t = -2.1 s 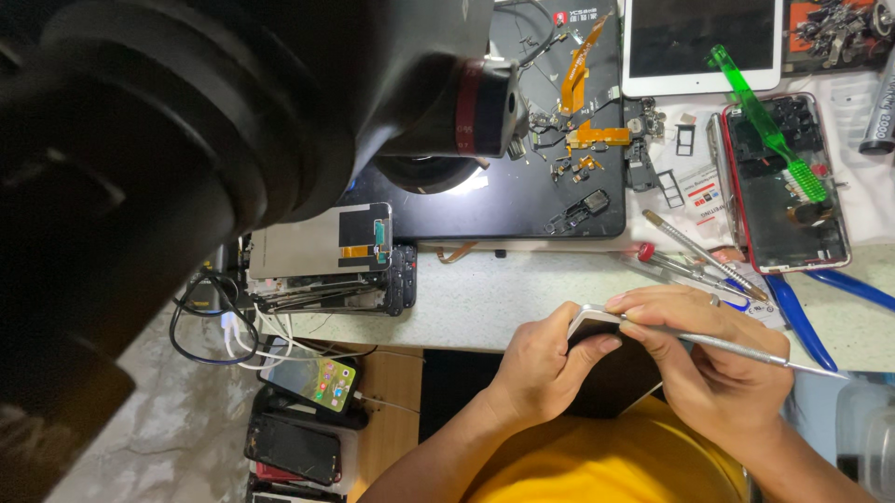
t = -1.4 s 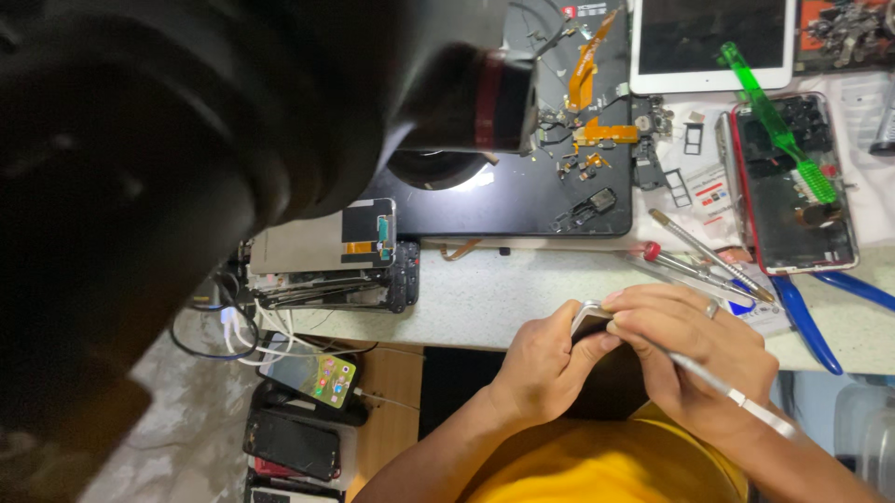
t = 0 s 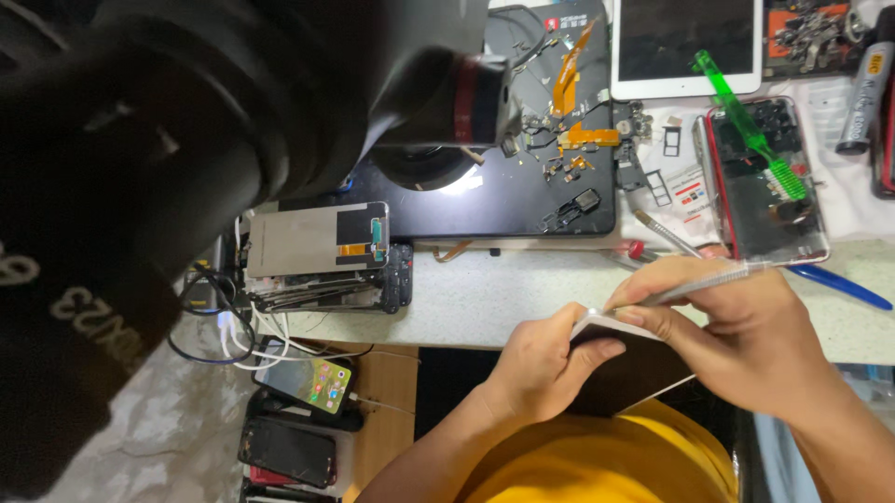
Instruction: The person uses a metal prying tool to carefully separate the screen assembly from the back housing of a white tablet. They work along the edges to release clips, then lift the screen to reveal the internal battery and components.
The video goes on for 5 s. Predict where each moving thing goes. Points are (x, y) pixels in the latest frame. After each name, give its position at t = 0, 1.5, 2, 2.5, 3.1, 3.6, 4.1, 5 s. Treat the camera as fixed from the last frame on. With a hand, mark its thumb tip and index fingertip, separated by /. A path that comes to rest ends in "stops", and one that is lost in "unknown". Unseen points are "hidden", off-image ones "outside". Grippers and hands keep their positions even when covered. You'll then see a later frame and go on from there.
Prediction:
white tablet: (622, 366) (611, 351) (601, 344) (590, 361) (592, 365) (601, 369) stops
metal prying tool: (692, 286) (749, 269) (713, 223) (643, 213) (640, 218) (654, 223) (668, 244) (675, 246)
left hand: (620, 350)/(598, 334) (606, 305)/(592, 295) (586, 286)/(583, 270) (623, 342)/(588, 284) (653, 361)/(601, 292) (642, 344)/(611, 290) (616, 307)/(606, 294) (618, 319)/(609, 309)
right hand: (635, 308)/(626, 297) (686, 295)/(679, 293) (673, 279)/(673, 270) (614, 275)/(612, 273) (609, 279)/(607, 282) (618, 281)/(618, 294) (636, 288)/(620, 294) (639, 300)/(619, 304)

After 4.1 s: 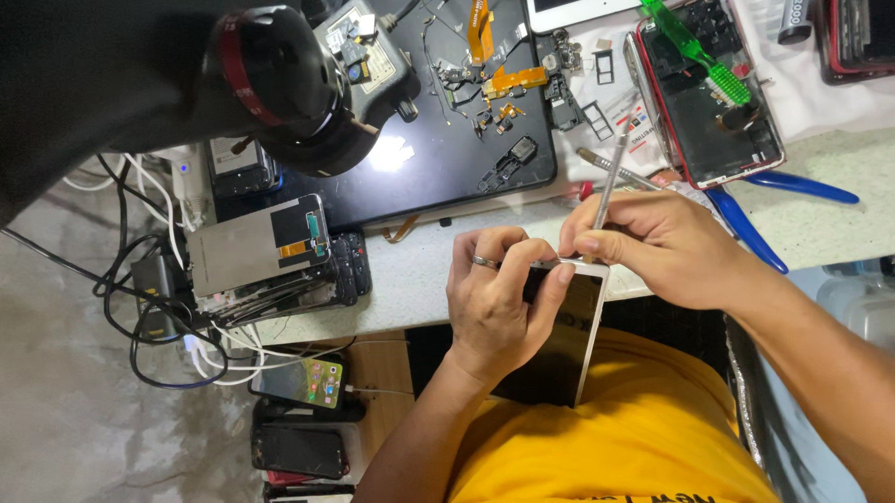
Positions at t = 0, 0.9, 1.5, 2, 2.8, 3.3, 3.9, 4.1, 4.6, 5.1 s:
white tablet: (551, 333) (550, 337) (553, 342) (531, 329) (526, 326) (522, 326) (542, 348) (544, 348) (544, 354) (546, 360)
metal prying tool: (608, 189) (620, 190) (630, 211) (588, 289) (673, 203) (670, 204) (673, 200) (668, 205) (662, 206) (663, 240)
left hand: (563, 266)/(549, 255) (567, 279)/(553, 270) (576, 291)/(553, 272) (534, 275)/(512, 253) (537, 281)/(506, 255) (528, 257)/(506, 240) (516, 233)/(520, 255) (512, 230)/(519, 252) (523, 247)/(520, 230) (539, 247)/(521, 239)
right hand: (582, 242)/(570, 251) (590, 254)/(573, 261) (595, 266)/(586, 260) (574, 317)/(569, 305) (593, 243)/(589, 236) (579, 240)/(575, 233) (588, 227)/(581, 218) (572, 241)/(569, 230) (563, 239)/(563, 234) (570, 267)/(576, 261)

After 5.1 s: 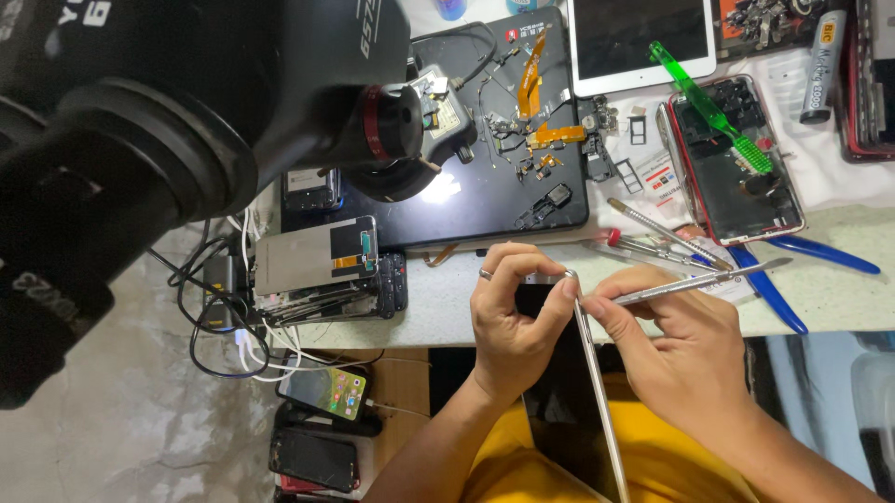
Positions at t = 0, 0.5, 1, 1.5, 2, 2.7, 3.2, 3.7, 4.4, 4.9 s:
white tablet: (569, 386) (568, 385) (575, 389) (575, 385) (581, 385) (577, 387) (576, 388) (593, 396) (595, 388) (592, 385)
metal prying tool: (685, 284) (678, 301) (691, 330) (668, 424) (704, 407) (707, 388) (712, 371) (742, 267) (708, 241) (711, 239)
left hand: (569, 280)/(554, 271) (570, 287)/(547, 276) (574, 285)/(552, 277) (574, 283)/(553, 279) (581, 281)/(561, 273) (583, 287)/(564, 280) (563, 276)/(568, 280) (603, 284)/(601, 285) (595, 278)/(603, 282) (589, 277)/(598, 273)
right hand: (596, 301)/(602, 296) (599, 328)/(601, 323) (612, 356)/(610, 346) (610, 391)/(621, 382) (628, 385)/(636, 382) (625, 386)/(625, 381) (637, 386)/(628, 384) (649, 288)/(646, 285) (637, 282)/(630, 283) (625, 273)/(622, 271)

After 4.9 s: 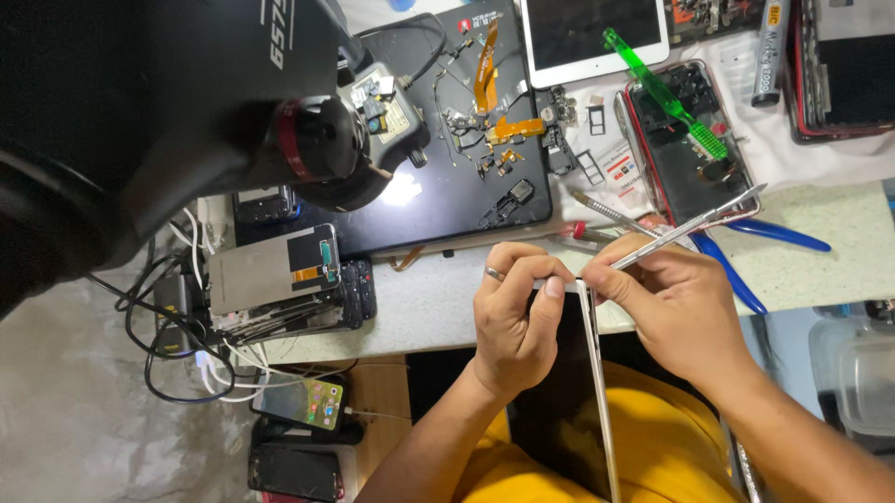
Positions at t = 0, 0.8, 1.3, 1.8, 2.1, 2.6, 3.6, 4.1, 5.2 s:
white tablet: (562, 391) (562, 383) (558, 373) (577, 359) (565, 346) (531, 366) (525, 380) (493, 355) (489, 339)
metal prying tool: (674, 233) (660, 242) (678, 245) (767, 280) (774, 290) (707, 350) (677, 374) (675, 336) (676, 340)
left hand: (553, 281)/(562, 275) (559, 280)/(565, 271) (623, 333)/(582, 260) (642, 369)/(508, 262) (620, 378)/(532, 248) (594, 418)/(563, 295) (612, 427)/(556, 312) (569, 406)/(589, 300) (566, 388)/(564, 303)
right hand: (592, 272)/(589, 270) (611, 247)/(603, 259) (611, 257)/(611, 260) (663, 267)/(663, 266) (676, 298)/(670, 296) (624, 345)/(619, 335) (607, 349)/(607, 337) (613, 331)/(613, 311) (671, 348)/(677, 331)

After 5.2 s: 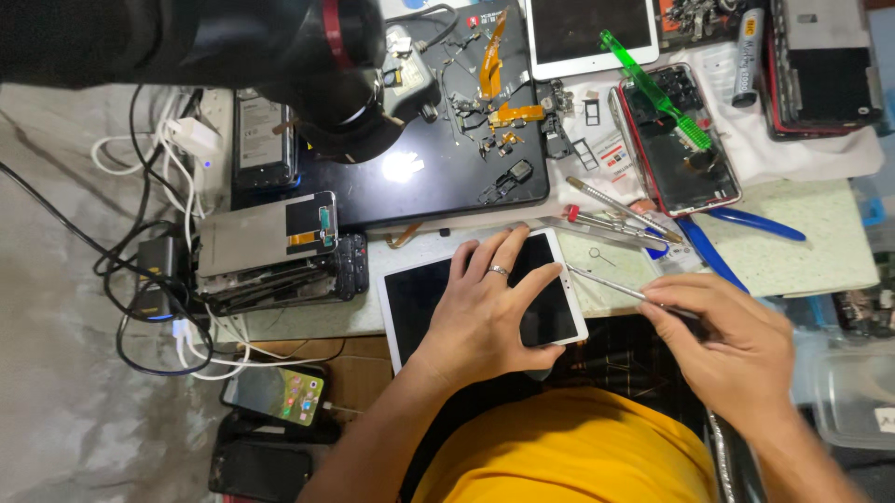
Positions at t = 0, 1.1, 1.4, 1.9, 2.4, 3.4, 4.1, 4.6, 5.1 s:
metal prying tool: (654, 299) (624, 289) (618, 283) (624, 282) (621, 283) (634, 299) (632, 299) (631, 300) (622, 303)
left hand: (554, 351)/(555, 266) (555, 355)/(554, 267) (554, 354)/(555, 267) (555, 353)/(560, 269) (555, 353)/(561, 271) (552, 363)/(569, 281) (592, 356)/(585, 279) (583, 342)/(589, 278) (586, 371)/(571, 286)
right hand: (650, 308)/(656, 290) (623, 305)/(600, 275) (620, 310)/(598, 273) (613, 282)/(596, 269) (601, 299)/(586, 272) (605, 317)/(608, 282) (626, 312)/(611, 281) (625, 317)/(615, 286) (642, 322)/(621, 288)

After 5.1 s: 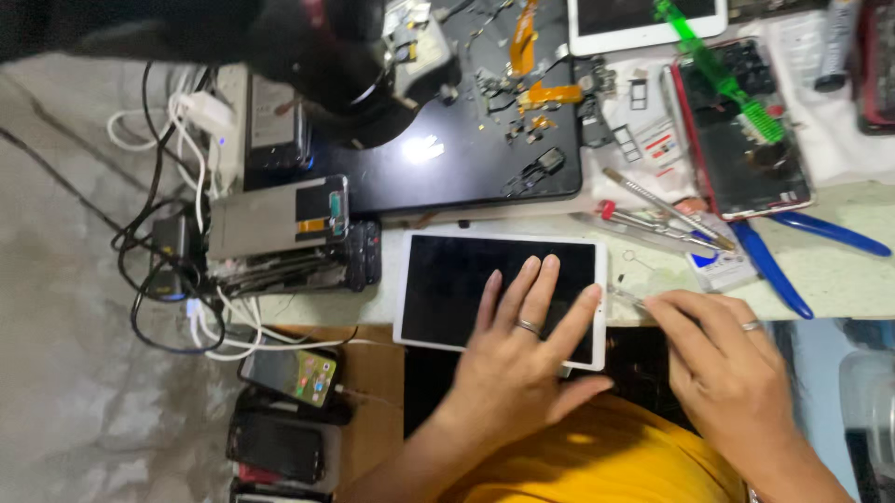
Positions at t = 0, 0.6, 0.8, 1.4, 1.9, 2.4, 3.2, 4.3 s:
white tablet: (501, 299) (497, 303) (504, 306) (505, 305) (512, 293) (528, 303) (546, 295) (558, 277)
metal prying tool: (654, 310) (660, 309) (662, 327) (678, 318) (848, 284) (787, 285) (732, 301) (794, 254)
left hand: (609, 383)/(597, 291) (520, 381)/(515, 286) (512, 387)/(519, 284) (592, 407)/(586, 290) (603, 395)/(598, 272) (613, 405)/(591, 236) (652, 404)/(632, 256) (651, 373)/(608, 206)
right hand: (676, 332)/(655, 294) (690, 345)/(643, 305) (674, 347)/(646, 316) (676, 336)/(648, 308) (767, 289)/(785, 281) (730, 280)/(753, 256) (690, 278)/(711, 262) (821, 252)/(776, 197)

